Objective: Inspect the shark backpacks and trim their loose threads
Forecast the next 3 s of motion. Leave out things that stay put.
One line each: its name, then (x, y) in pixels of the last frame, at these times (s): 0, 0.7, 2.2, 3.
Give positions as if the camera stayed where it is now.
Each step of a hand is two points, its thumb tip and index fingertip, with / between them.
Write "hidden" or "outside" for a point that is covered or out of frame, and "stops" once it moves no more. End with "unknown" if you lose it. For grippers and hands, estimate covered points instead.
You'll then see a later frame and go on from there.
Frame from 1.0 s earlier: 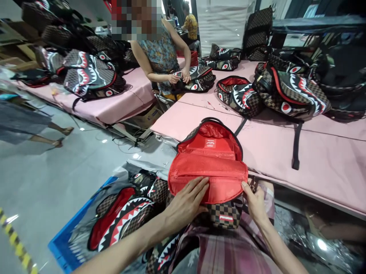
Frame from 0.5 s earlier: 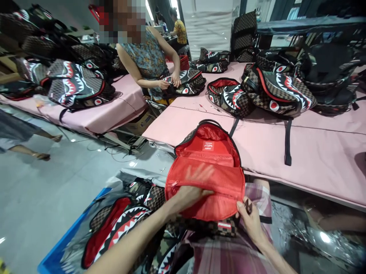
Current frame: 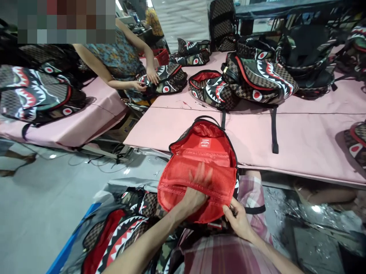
checkered camo shark backpack: (199, 177) (200, 180) (203, 181) (215, 181)
small thread snips: (233, 210) (238, 214) hidden (235, 158)
left hand: (211, 189)/(216, 180) (219, 158)/(217, 155) (202, 165)/(196, 171) (185, 150)/(189, 145)
right hand: (223, 207)/(221, 209) (229, 206)/(220, 203) (250, 187)/(255, 199) (235, 159)/(237, 159)

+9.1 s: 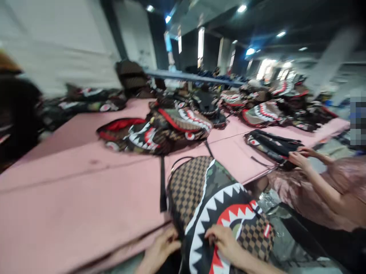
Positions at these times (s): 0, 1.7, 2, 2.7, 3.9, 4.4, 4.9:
checkered camo shark backpack: (216, 213) (211, 187) (201, 200) outside (206, 249) (205, 251) (204, 263)
right hand: (212, 236)/(207, 237) (220, 231)/(210, 213) (216, 260)/(215, 240) outside outside outside (236, 267)/(231, 272)

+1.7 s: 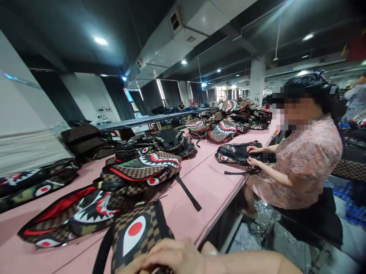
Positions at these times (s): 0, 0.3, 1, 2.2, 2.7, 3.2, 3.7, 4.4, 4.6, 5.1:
checkered camo shark backpack: (140, 240) (134, 261) outside outside outside outside outside outside outside outside
right hand: outside/(140, 272) outside outside outside outside outside outside outside outside outside

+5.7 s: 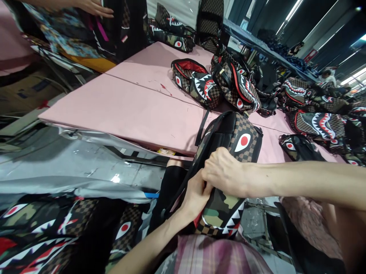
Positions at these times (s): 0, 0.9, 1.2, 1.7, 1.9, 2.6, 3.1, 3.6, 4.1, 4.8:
checkered camo shark backpack: (224, 175) (224, 177) (223, 177) (223, 177) (223, 177) (205, 171) (179, 170) (228, 168) (225, 175) (229, 173)
small thread snips: hidden hidden hidden hidden hidden hidden (222, 160) (254, 173) (234, 182) (245, 189)
left hand: (212, 180)/(211, 183) (212, 175)/(213, 181) (213, 176)/(213, 182) (215, 178)/(214, 182) (216, 176)/(214, 181) (198, 176)/(198, 169) unknown
right hand: (212, 173)/(215, 180) (222, 167)/(223, 171) unknown

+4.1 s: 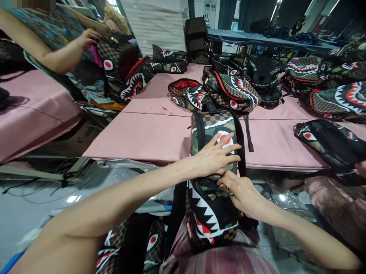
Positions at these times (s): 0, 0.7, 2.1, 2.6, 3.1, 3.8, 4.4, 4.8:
checkered camo shark backpack: (214, 181) (217, 179) (211, 170) (210, 168) (199, 171) (202, 171) (205, 175) (205, 177)
small thread snips: (224, 188) (235, 194) (233, 235) (237, 212) (240, 194) (228, 190) (231, 189) (244, 178)
left hand: (225, 171)/(239, 159) (233, 168)/(242, 163) (206, 206)/(209, 211) (217, 211)/(218, 214) (205, 207)/(200, 214) (207, 204)/(200, 209) (208, 203)/(201, 209) (198, 199)/(203, 199)
right hand: (232, 189)/(218, 185) (228, 196)/(234, 201) (229, 212)/(227, 215) (244, 206)/(236, 203) (230, 191)/(226, 187) (230, 192)/(228, 190) (231, 190)/(229, 189) (238, 179)/(237, 175)

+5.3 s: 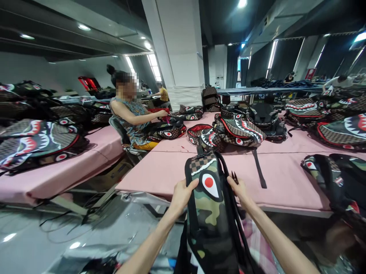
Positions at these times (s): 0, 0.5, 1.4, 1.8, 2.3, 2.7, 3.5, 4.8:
checkered camo shark backpack: (210, 209) (221, 171) (212, 170) (213, 169) (211, 172) (212, 171) (216, 173) (222, 175)
small thread snips: (234, 178) (261, 177) (254, 170) (254, 169) (249, 172) (245, 175) (245, 177) (258, 170)
left hand: (199, 179)/(199, 183) (209, 188)/(208, 200) (187, 160)/(184, 166) (198, 154)/(191, 158) (190, 157)/(183, 167) (185, 162)/(182, 167) (189, 161)/(187, 168) (194, 164)/(191, 169)
right hand: (227, 176)/(225, 180) (249, 175)/(247, 168) (244, 164)/(239, 158) (245, 165)/(240, 157) (244, 169)/(236, 159) (243, 169)/(233, 159) (243, 169)/(234, 159) (250, 169)/(243, 162)

